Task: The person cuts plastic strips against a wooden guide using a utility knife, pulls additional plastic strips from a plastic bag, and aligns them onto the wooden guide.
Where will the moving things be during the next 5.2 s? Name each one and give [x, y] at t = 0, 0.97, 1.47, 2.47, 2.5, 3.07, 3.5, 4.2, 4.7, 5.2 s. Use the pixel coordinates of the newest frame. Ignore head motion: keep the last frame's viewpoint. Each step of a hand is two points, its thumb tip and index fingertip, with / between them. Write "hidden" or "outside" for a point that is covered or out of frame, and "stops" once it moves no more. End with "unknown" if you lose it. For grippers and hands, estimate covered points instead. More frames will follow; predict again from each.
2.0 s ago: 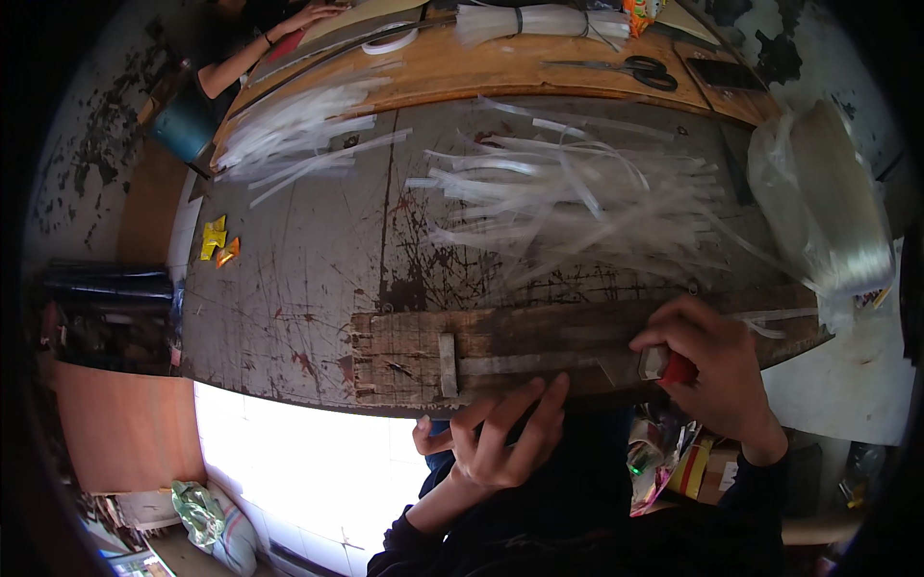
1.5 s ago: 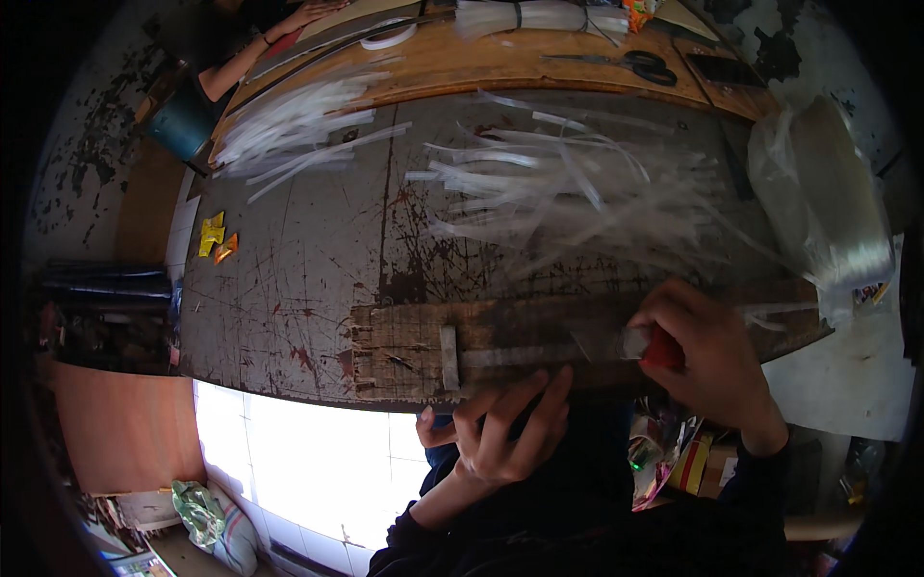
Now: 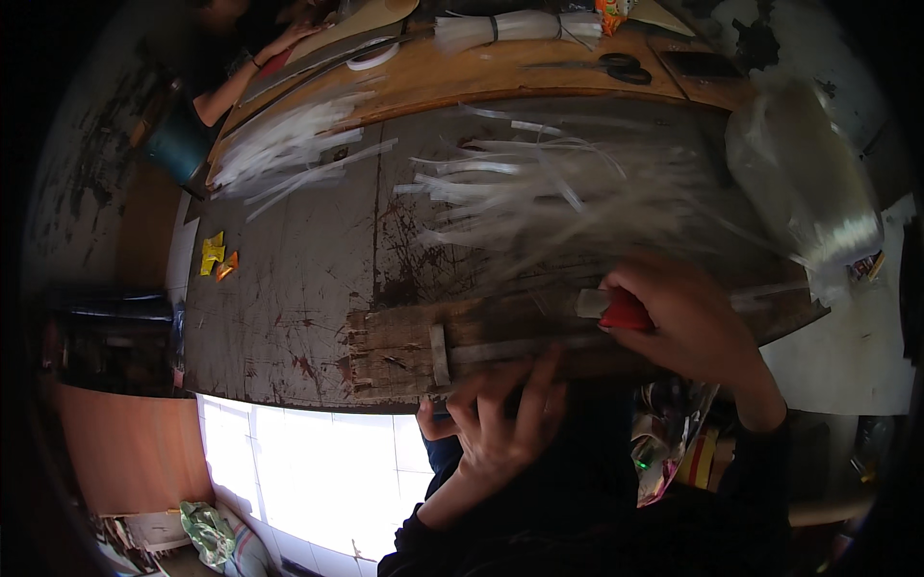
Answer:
red and black utility knife: [618, 309] [615, 309] [614, 310] [602, 311] [602, 311] [709, 292] [787, 277] [778, 290] [762, 322] [765, 362]
long clear plastic strip: [546, 340] [556, 337] [555, 338] [543, 340] [543, 340] [618, 332] [667, 322] [667, 320] [662, 321] [683, 318]
left hand: [557, 381]/[545, 352] [537, 375]/[529, 346] [539, 376]/[530, 347] [551, 389]/[549, 366] [556, 389]/[557, 365] [545, 378]/[563, 349] [534, 376]/[542, 345] [527, 374]/[538, 341] [538, 369]/[540, 340] [642, 377]/[631, 317]
right hand: [617, 326]/[618, 290] [594, 342]/[613, 334] [597, 339]/[607, 327] [592, 344]/[599, 322] [592, 344]/[600, 322] [691, 321]/[705, 285] [766, 301]/[782, 293] [770, 300]/[785, 282] [763, 335]/[761, 306] [757, 362]/[758, 318]

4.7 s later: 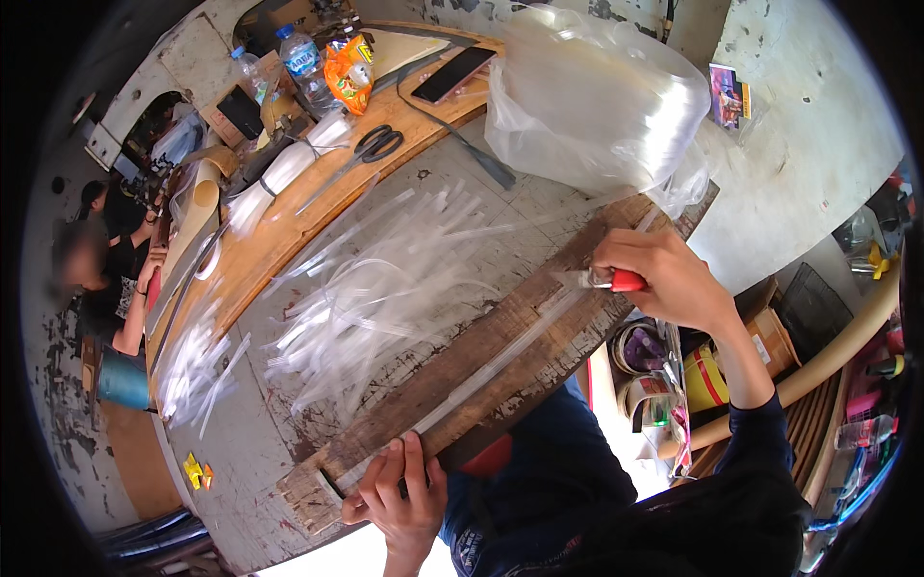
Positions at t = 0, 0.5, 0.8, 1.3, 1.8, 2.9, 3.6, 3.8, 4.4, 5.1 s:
red and black utility knife: [622, 280] [652, 314] [654, 322] [652, 322] [642, 332] [643, 334] [639, 326] [640, 324] [625, 309] [643, 276]
long clear plastic strip: [498, 364] [517, 348] [513, 363] [509, 373] [507, 379] [507, 383] [501, 391] [500, 388] [494, 379] [479, 385]
left hand: [426, 456]/[406, 438] [508, 421]/[451, 389] [616, 349]/[596, 319] [589, 326]/[592, 296] [587, 328]/[593, 298] [592, 333]/[596, 298] [603, 322]/[601, 293] [604, 321]/[600, 292] [593, 320]/[595, 289] [598, 315]/[582, 262]
right hand: [635, 289]/[608, 269] [647, 316]/[611, 284] [644, 322]/[607, 288] [642, 347]/[655, 302] [634, 358]/[644, 319] [639, 358]/[647, 322] [642, 354]/[659, 331] [640, 351]/[658, 330] [626, 336]/[646, 320] [613, 292]/[609, 274]

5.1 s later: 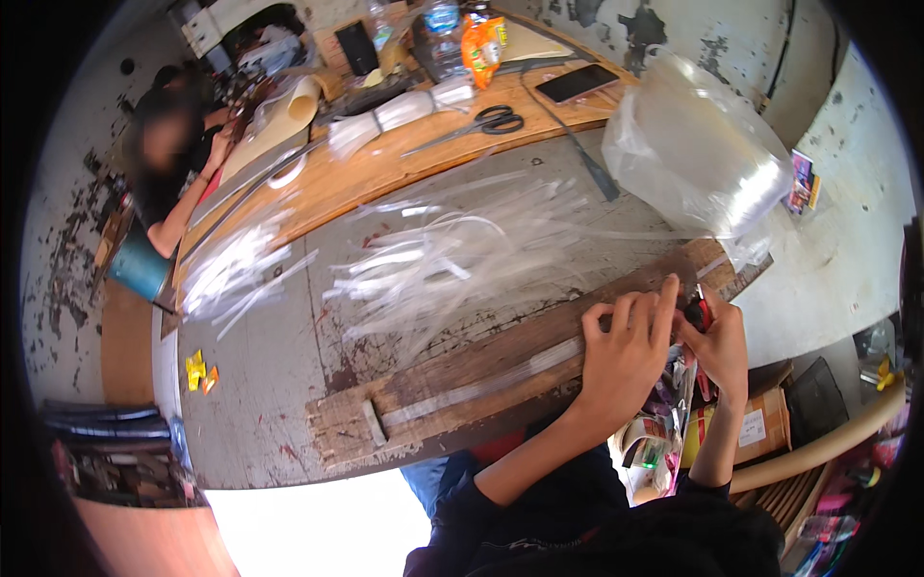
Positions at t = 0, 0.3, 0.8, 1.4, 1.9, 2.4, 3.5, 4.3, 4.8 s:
red and black utility knife: [700, 310] [704, 305] [667, 173] [644, 224] [638, 221] [642, 282] [688, 282] [698, 254] [694, 254]
long clear plastic strip: [541, 362] [516, 373] [518, 369] [536, 356] [543, 356] [538, 356] [560, 364] [556, 351] [567, 347]
left hand: [659, 330]/[665, 279] [606, 374]/[620, 329] [451, 358]/[441, 318] [469, 397]/[463, 364] [463, 395]/[468, 365] [465, 391]/[471, 371] [492, 390]/[490, 372] [521, 376]/[521, 352] [537, 367]/[528, 360]
right hand: [673, 316]/[673, 300] [682, 310]/[686, 307] [627, 190]/[630, 178] [646, 241]/[656, 228] [643, 229]/[647, 214] [629, 315]/[623, 282] [673, 310]/[675, 301] [692, 284]/[687, 278] [687, 285]/[685, 276]

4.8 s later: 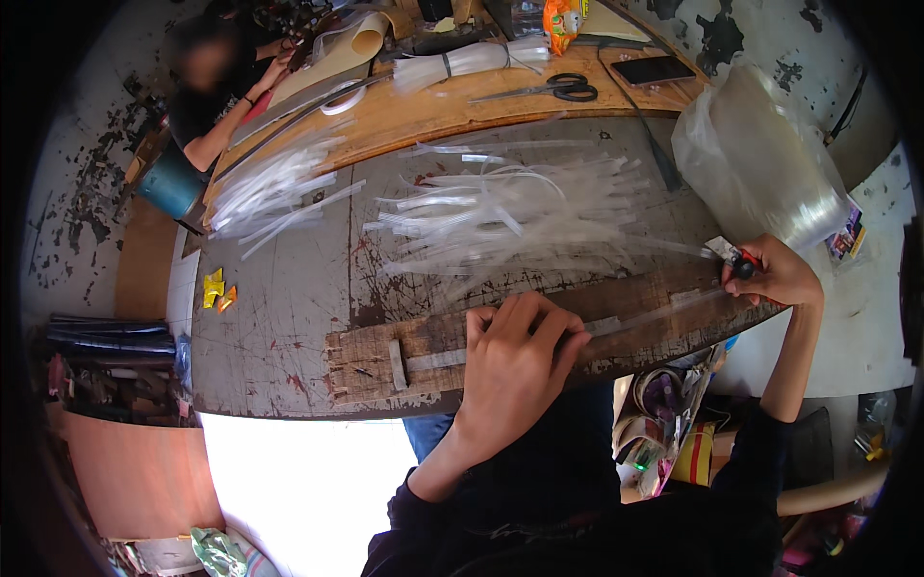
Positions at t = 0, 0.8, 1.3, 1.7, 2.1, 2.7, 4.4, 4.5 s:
red and black utility knife: [742, 264] [744, 267] [773, 258] [785, 294] [763, 272] [677, 226] [791, 327] [790, 329]
long clear plastic strip: [606, 326] [612, 327] [631, 326] [631, 324] [623, 323] [615, 325] [667, 308] [667, 308]
left hand: [576, 339]/[570, 330] [563, 368]/[582, 337] [553, 376]/[567, 344] [553, 375]/[568, 343] [562, 365]/[565, 337] [560, 362]/[569, 339] [572, 415]/[583, 402] [589, 419]/[602, 401]
right hand: [730, 293]/[729, 284] [730, 297]/[730, 286] [757, 277]/[766, 263] [774, 300]/[774, 282] [749, 274]/[748, 260] [676, 248]/[692, 232] [773, 312]/[771, 311] [772, 312]/[770, 312]

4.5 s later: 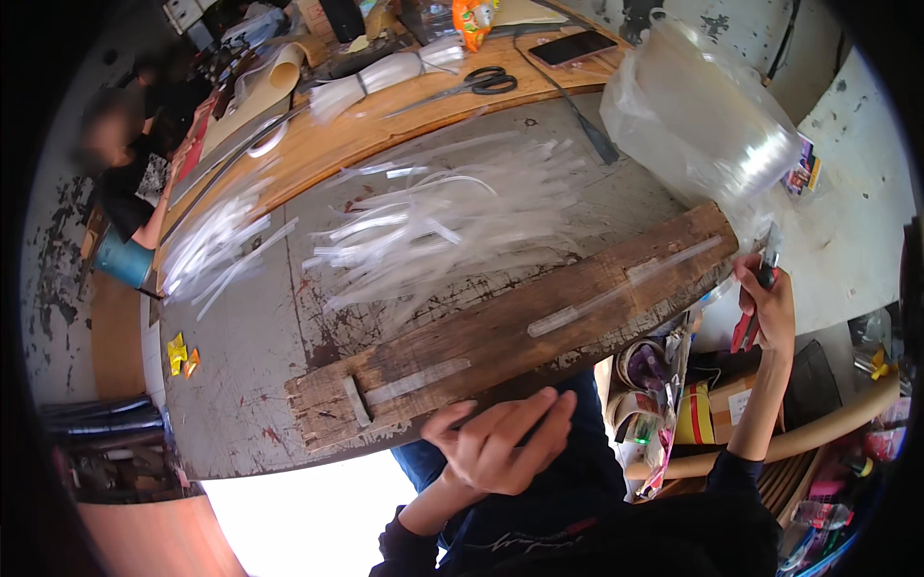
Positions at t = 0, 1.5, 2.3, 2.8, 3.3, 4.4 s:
red and black utility knife: [762, 278] [613, 302] [611, 308] [608, 308] [668, 285] [735, 215]
long clear plastic strip: [624, 287] [565, 329] [563, 332] [564, 329] [599, 316] [634, 289]
left hand: [565, 416]/[574, 397] [519, 375]/[513, 357] [530, 376]/[525, 359] [573, 390]/[568, 370] [550, 367]/[564, 340] [524, 355]/[558, 335]
right hand: [740, 265]/[737, 266] [585, 323]/[591, 312] [582, 323]/[594, 315] [583, 324]/[593, 313] [641, 307]/[657, 287] [718, 246]/[733, 239]

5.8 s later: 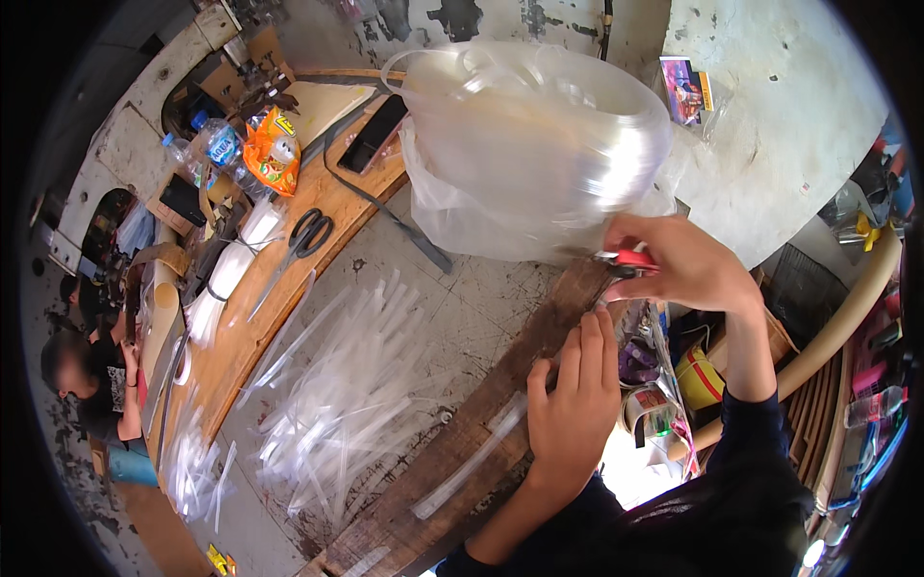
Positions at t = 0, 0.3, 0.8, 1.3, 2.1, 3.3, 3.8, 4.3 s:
red and black utility knife: [630, 260] [658, 322] [647, 337] [647, 335] [646, 329] [704, 384] [576, 498] [413, 341]
long clear plastic strip: [502, 427] [512, 422] [515, 425] [515, 428] [517, 439] [486, 410] [427, 567] [341, 425]
left hand: [598, 357]/[597, 313] [593, 357]/[599, 319] [599, 356]/[601, 319] [601, 356]/[605, 319] [611, 363]/[606, 326] [609, 420]/[608, 401] outside/[365, 575] [347, 514]/[292, 444]
right hand: [620, 294]/[629, 256] [647, 341]/[670, 314] [638, 358]/[659, 338] [642, 356]/[662, 333] [645, 350]/[669, 331] [661, 387]/[671, 377] [518, 513]/[532, 474] [436, 390]/[389, 331]

